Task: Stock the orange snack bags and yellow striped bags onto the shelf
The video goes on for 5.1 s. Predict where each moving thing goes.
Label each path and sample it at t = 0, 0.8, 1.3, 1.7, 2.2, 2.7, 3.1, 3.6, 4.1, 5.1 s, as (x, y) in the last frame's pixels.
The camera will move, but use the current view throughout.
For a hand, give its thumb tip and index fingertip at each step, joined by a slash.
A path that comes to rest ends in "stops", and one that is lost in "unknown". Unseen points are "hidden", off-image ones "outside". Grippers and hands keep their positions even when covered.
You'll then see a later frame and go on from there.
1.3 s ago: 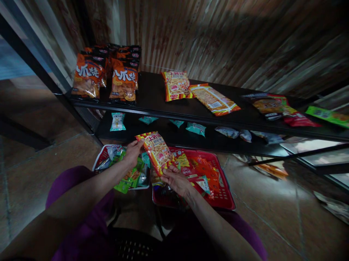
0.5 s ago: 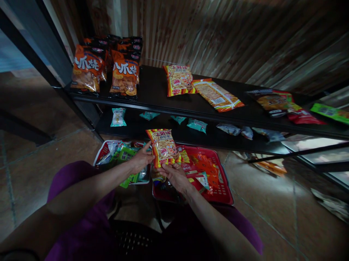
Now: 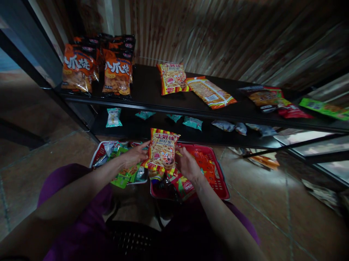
yellow striped snack bag: (162, 151) (166, 150) (165, 149) (160, 143) (157, 148) (150, 161) (148, 157) (149, 156) (151, 157) (156, 146)
left hand: (150, 159)/(151, 142) (153, 156)/(151, 155) (153, 158)/(153, 153) (151, 155)/(151, 147) (142, 150)/(142, 142) (146, 143)/(147, 141) (141, 136)/(139, 138) (140, 132)/(138, 137) (142, 133)/(138, 137) (139, 137)/(139, 134)
right hand: (181, 148)/(173, 148) (176, 148)/(176, 147) (176, 147)/(174, 146) (172, 152)/(172, 148) (169, 162)/(167, 149) (168, 166)/(164, 156) (165, 160)/(168, 162) (171, 158)/(174, 159) (171, 157)/(173, 157) (167, 164)/(162, 164)

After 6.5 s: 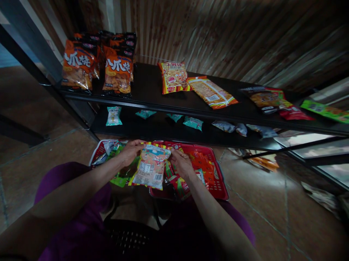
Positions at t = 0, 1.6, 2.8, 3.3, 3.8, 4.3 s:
yellow striped snack bag: (151, 166) (156, 161) (152, 151) (150, 162) (153, 155) (154, 146)
left hand: (149, 145)/(147, 144) (152, 152)/(151, 151) (138, 142)/(137, 139) (143, 140)/(141, 141) (140, 133)/(140, 137) (148, 145)/(147, 138)

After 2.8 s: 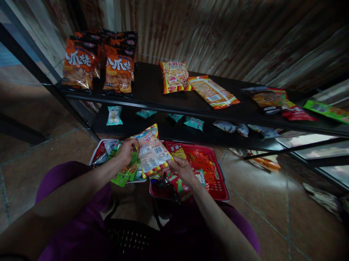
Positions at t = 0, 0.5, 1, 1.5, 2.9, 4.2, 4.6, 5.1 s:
yellow striped snack bag: (152, 151) (150, 162) (154, 154) (154, 146) (154, 151) (159, 155) (157, 155) (152, 158)
left hand: (139, 141)/(138, 138) (144, 139)/(141, 141) (140, 132)/(140, 136) (149, 144)/(148, 138) (154, 156)/(148, 137) (152, 161)/(158, 151) (147, 147)/(151, 151) (147, 147)/(148, 146)
right hand: (168, 160)/(165, 162) (171, 167)/(169, 172) (172, 160)/(171, 162) (167, 159)/(168, 160) (161, 165)/(161, 148) (160, 162)/(161, 150) (164, 162)/(157, 157) (161, 164)/(156, 157)

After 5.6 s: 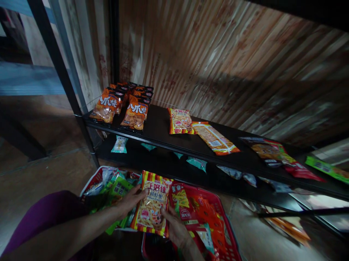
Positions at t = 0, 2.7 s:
yellow striped snack bag: (153, 203) (173, 123)
left hand: (148, 188)/(148, 184) (174, 119)/(169, 117)

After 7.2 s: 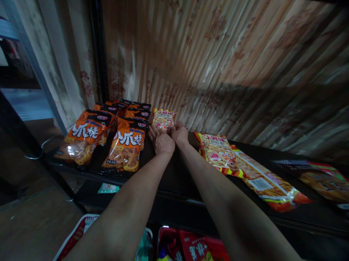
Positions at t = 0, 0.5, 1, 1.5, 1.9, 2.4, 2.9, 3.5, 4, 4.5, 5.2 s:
yellow striped snack bag: (218, 154) (218, 154) (223, 147) outside outside outside outside outside outside outside outside
left hand: (165, 133)/(156, 127) (171, 135)/(166, 126) (216, 159)/(208, 143) outside/(172, 239) outside/(157, 245) outside outside (145, 252)/(145, 241) (142, 238)/(140, 242) (137, 255)/(134, 254) (128, 235)/(128, 238)

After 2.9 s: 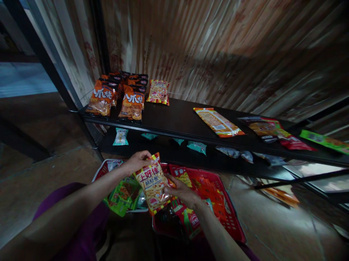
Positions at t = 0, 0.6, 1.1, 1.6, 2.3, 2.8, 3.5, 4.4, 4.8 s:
yellow striped snack bag: (153, 184) (152, 172) (154, 176) (160, 171) (158, 172) (157, 173) (156, 167) (160, 177) (159, 177)
left hand: (155, 162)/(152, 161) (150, 151)/(150, 152) (148, 149)/(147, 153) (146, 156)/(145, 158) (140, 154)/(140, 155) (144, 151)/(141, 154) (154, 164)/(152, 162) (157, 171)/(154, 168) (157, 169)/(154, 168)
right hand: (165, 189)/(161, 175) (173, 174)/(167, 177) (173, 176)/(167, 177) (176, 176)/(172, 175) (172, 177)/(170, 179) (171, 179)/(168, 182) (166, 181)/(165, 184) (169, 172)/(167, 172) (169, 171)/(166, 171)

